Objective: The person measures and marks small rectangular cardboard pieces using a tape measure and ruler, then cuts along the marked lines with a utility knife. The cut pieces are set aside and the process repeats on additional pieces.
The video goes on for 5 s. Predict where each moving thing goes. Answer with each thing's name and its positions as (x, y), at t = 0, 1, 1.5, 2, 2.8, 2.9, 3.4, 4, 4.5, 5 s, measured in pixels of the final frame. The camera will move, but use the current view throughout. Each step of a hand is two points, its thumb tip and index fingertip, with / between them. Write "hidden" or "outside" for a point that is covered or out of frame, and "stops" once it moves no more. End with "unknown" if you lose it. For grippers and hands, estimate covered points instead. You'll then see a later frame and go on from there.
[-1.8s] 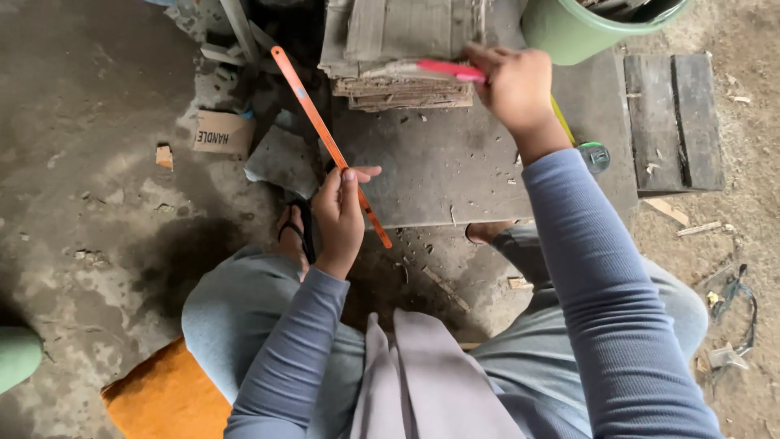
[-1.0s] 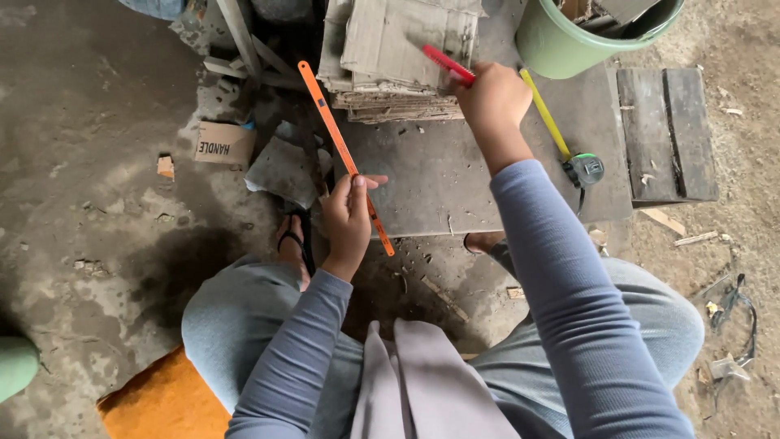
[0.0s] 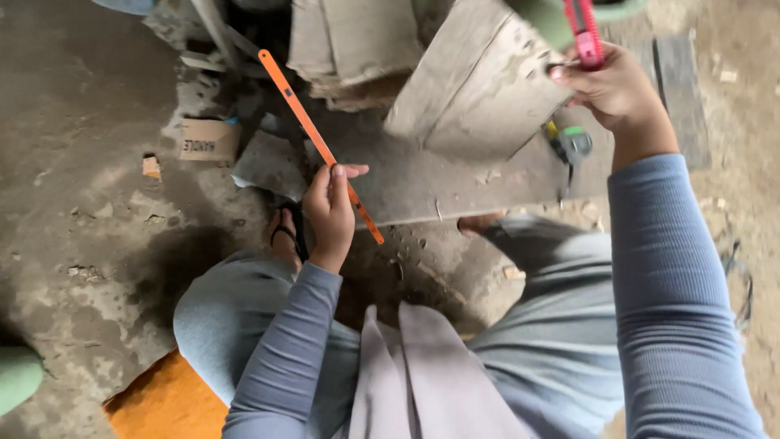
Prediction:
orange hacksaw blade used as a ruler: (322, 146) (417, 177) (444, 179) stops
red utility knife: (585, 32) (601, 128) (574, 134) (582, 165) (523, 178) (521, 178) (538, 164) (593, 139) (598, 135) (461, 142)
rectangular cardboard piece: (478, 83) (443, 173) stops
green and black tape measure: (573, 144) (573, 144) (567, 145) (572, 159) (526, 164) (524, 165) (532, 155) (576, 158) (578, 154) (581, 153)
left hand: (337, 168)/(359, 173) (425, 191)/(411, 161) (450, 199)/(443, 158) (451, 204)/(451, 170) (448, 272)/(481, 237) (440, 276)/(485, 235) (440, 257)/(485, 221) (443, 224)/(491, 222) (441, 224)/(491, 221) (449, 235)/(471, 221)
right hand: (551, 73)/(565, 64) (593, 138)/(595, 133) (559, 158)/(589, 137) (565, 172)/(576, 153) (542, 171)/(526, 153) (543, 172)/(523, 154) (522, 160)/(527, 157) (585, 158)/(585, 148) (589, 147)/(606, 124) (468, 173)/(470, 142)

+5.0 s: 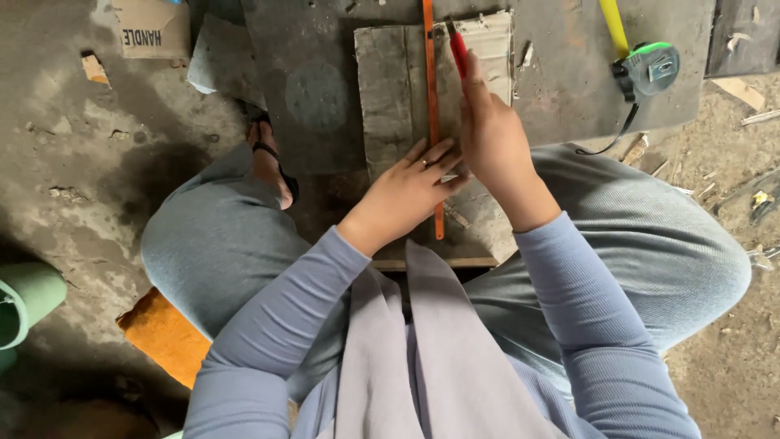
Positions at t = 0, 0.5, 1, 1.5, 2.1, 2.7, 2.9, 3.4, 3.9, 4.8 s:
red utility knife: (459, 55) (455, 47) (444, 52) (434, 43) (437, 45) (438, 54) (437, 70) (450, 158) (462, 87) (431, 67)
left hand: (434, 191)/(465, 176) (427, 140)/(430, 69) (439, 141)/(433, 71) (436, 142)/(433, 73) (435, 141)/(434, 72) (433, 138)/(433, 65) (433, 140)/(431, 65) (438, 140)/(431, 69) (439, 141)/(429, 65) (433, 131)/(429, 65)
right hand: (467, 104)/(473, 56) (464, 106)/(469, 55) (458, 115)/(457, 60) (445, 108)/(443, 59) (439, 108)/(444, 56) (451, 131)/(448, 63) (443, 141)/(446, 76) (462, 214)/(458, 161) (471, 138)/(464, 76) (445, 123)/(436, 63)

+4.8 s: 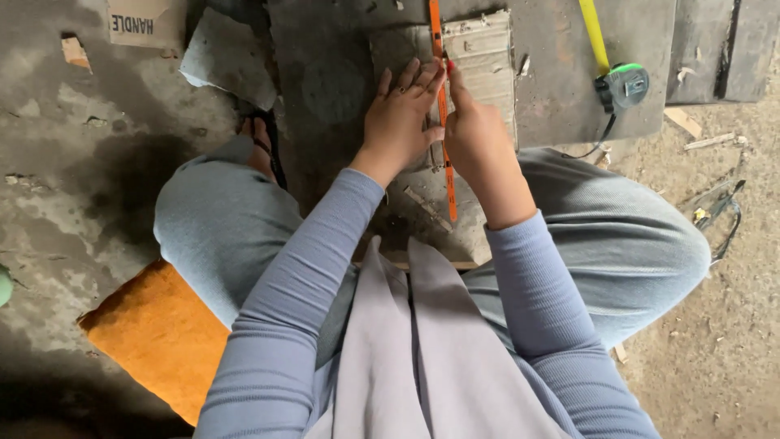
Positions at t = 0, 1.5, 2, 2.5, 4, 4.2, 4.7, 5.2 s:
red utility knife: (451, 67) (445, 35) (455, 114) (488, 150) (463, 166) (464, 167) (464, 166) (467, 160)
right hand: (461, 118)/(454, 64) (454, 84)/(452, 28) (472, 161)/(460, 107) (500, 186)/(493, 140) (468, 212)/(471, 177) (465, 214)/(472, 177) (471, 217)/(472, 181) (473, 207)/(475, 163)

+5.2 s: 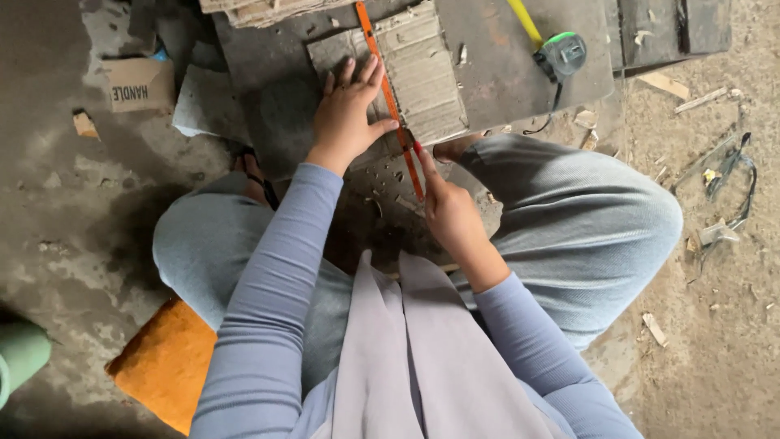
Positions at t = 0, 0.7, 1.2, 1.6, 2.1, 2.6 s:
red utility knife: (417, 148) (406, 113) (404, 114) (396, 65) (376, 36) (377, 40)
right hand: (433, 192)/(424, 149) (422, 152)/(410, 110) (413, 158)/(409, 116) (413, 100)/(398, 58) (400, 95)/(381, 34) (402, 91)/(384, 36)

